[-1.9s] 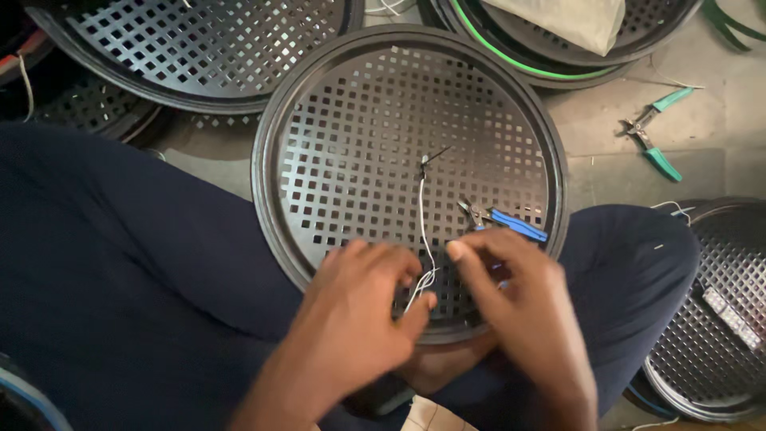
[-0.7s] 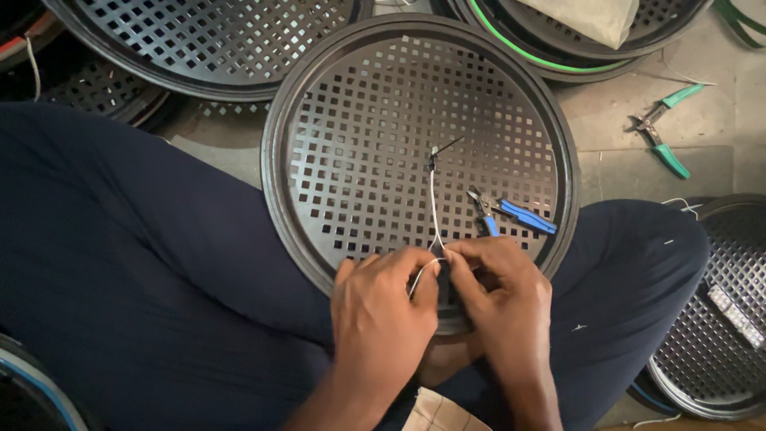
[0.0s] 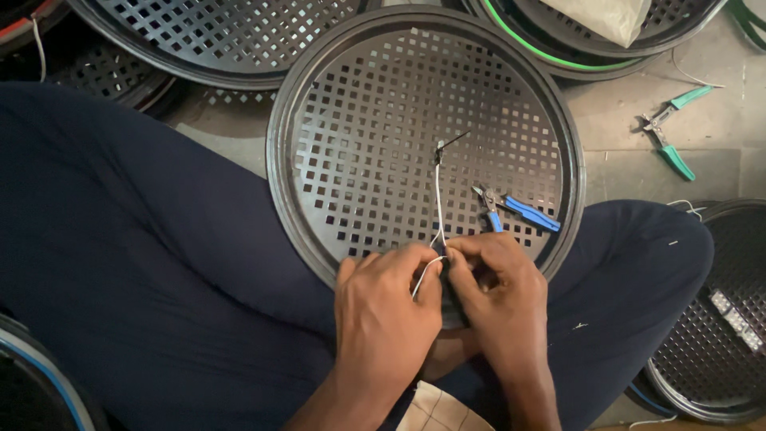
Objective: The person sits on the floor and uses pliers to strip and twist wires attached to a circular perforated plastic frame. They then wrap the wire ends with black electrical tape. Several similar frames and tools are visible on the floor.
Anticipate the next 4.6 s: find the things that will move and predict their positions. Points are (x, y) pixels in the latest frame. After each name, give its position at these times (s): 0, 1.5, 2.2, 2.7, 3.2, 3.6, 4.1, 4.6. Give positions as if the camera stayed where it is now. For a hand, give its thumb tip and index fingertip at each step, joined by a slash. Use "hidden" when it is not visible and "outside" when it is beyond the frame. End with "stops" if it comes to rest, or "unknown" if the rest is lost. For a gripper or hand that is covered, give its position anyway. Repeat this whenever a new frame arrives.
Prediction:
left hand: (437, 267)/(430, 261) (431, 262)/(429, 257) (431, 254)/(423, 256) stops
right hand: (453, 258)/(457, 242) (440, 266)/(445, 250) (437, 268)/(443, 254) (440, 264)/(445, 256) (440, 269)/(444, 256) (446, 267)/(455, 249) (447, 267)/(447, 250) (452, 272)/(450, 253)

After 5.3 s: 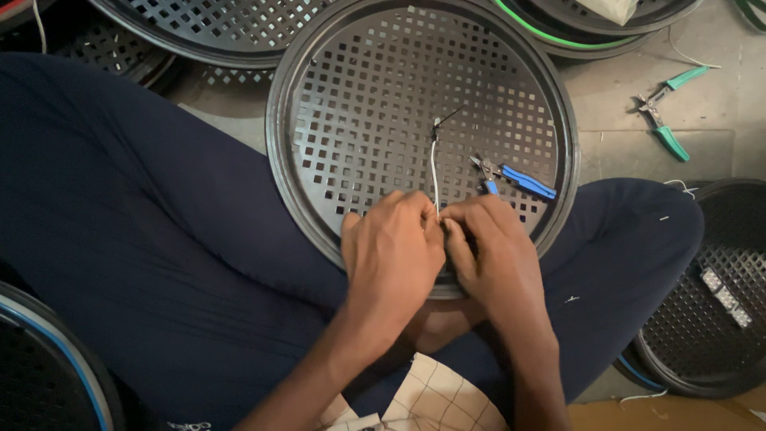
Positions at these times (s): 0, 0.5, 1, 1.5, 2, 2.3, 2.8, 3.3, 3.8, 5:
left hand: (436, 216)/(428, 224) (437, 219)/(435, 218) (440, 215)/(449, 183) (446, 214)/(454, 198) (446, 214)/(455, 204) (442, 210)/(452, 201) (449, 210)/(452, 201) (446, 211)/(451, 200) (447, 215)/(451, 206) (438, 215)/(436, 192)
right hand: (448, 226)/(450, 213) (451, 222)/(443, 227) (448, 220)/(441, 227) (450, 217)/(443, 224) (455, 224)/(447, 227) (455, 225)/(448, 225) (450, 216)/(446, 230) (472, 221)/(474, 203) (456, 234)/(456, 213) (462, 214)/(466, 243)

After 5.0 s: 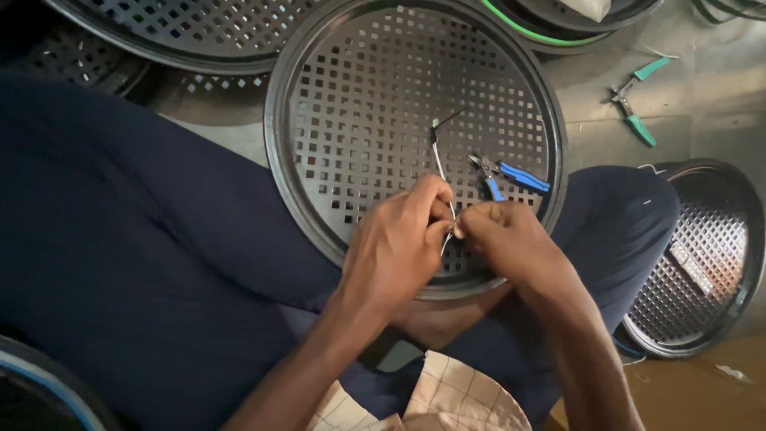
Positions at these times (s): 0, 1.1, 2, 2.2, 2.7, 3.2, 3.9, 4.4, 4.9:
left hand: (446, 222)/(444, 199) (447, 229)/(447, 198) (450, 217)/(453, 203) (451, 218)/(454, 198) (451, 226)/(461, 197) (456, 207)/(459, 203) (453, 211)/(457, 206) stops
right hand: (463, 217)/(468, 245) (462, 243)/(461, 221) (465, 237)/(465, 218) (462, 237)/(467, 221) (462, 235)/(476, 225) (461, 235)/(476, 222) (460, 234)/(475, 221) (463, 220)/(472, 245) (480, 232)/(484, 218)

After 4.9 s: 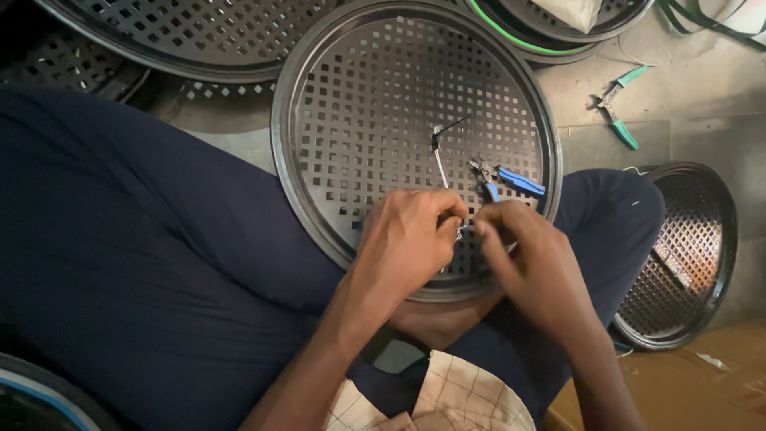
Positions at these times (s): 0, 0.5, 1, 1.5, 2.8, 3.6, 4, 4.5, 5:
white wire: (460, 230) (457, 226) (456, 220) (460, 214) (464, 218) (462, 218) (462, 215) (455, 224) (459, 229)
left hand: (456, 217)/(462, 212) (453, 215)/(461, 207) (459, 229)/(464, 211) (456, 222)/(454, 185) (456, 217)/(449, 185) (455, 219)/(448, 186) (456, 220)/(450, 187) (468, 225)/(448, 182) (451, 219)/(431, 184)
right hand: (483, 234)/(486, 220) (487, 252)/(469, 221) (474, 251)/(468, 220) (470, 219)/(478, 243) (469, 217)/(484, 244) (474, 237)/(472, 220) (471, 212)/(482, 225) (481, 231)/(466, 237) (467, 235)/(458, 235)

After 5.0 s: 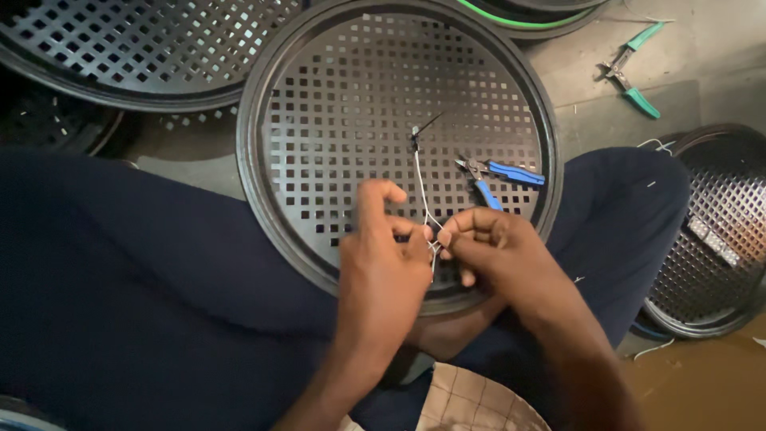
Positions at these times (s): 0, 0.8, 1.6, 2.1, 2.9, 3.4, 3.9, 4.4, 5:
white wire: (433, 239) (431, 241) (431, 238) (431, 229) (411, 204) (414, 224) (407, 214) (411, 223) (423, 251)
black round perforated frame: (156, 29) (156, 29) (156, 29) (156, 29) (156, 29) (156, 29) (156, 29) outside outside
left hand: (421, 230)/(395, 196) (424, 233)/(389, 204) (423, 234)/(393, 206) (423, 236)/(409, 217) (426, 223)/(408, 211) (414, 231)/(406, 215) (164, 100)/(167, 33) (181, 81)/(195, 66) (173, 67)/(182, 69)
right hand: (444, 244)/(437, 244) (448, 243)/(436, 244) (437, 247)/(432, 252) (431, 240)/(432, 245) (411, 206)/(411, 211) (419, 219)/(419, 225) (416, 208)/(416, 213) (408, 197)/(410, 180) (234, 213)/(213, 167)

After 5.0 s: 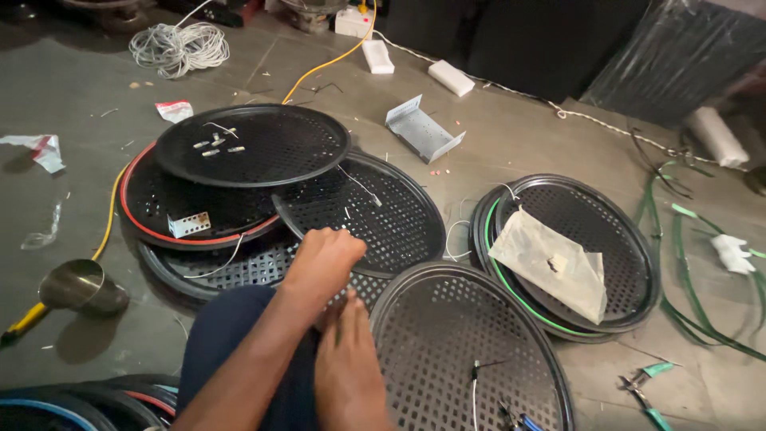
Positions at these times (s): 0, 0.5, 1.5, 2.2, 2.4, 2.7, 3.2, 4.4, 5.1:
black round perforated frame: (359, 214) (359, 216) (347, 230) (349, 224) (348, 228) (351, 228) (354, 212) stops
roll of black electrical tape: hidden hidden hidden hidden hidden hidden (453, 332) (466, 349) (471, 361)
left hand: (347, 259)/(350, 261) (353, 249)/(357, 253) (357, 269)/(360, 277) (360, 270)/(364, 276) (365, 274)/(369, 275) (362, 274)/(364, 275) (423, 290)/(424, 280) (478, 378)/(458, 347) (466, 348)/(456, 378)
right hand: (327, 349)/(336, 313) (297, 268)/(303, 246) (301, 249)/(304, 241) (308, 278)/(305, 273) (317, 293)/(312, 289) (331, 338)/(331, 331) (482, 332)/(465, 307) (494, 361)/(495, 352) (501, 355)/(485, 357)

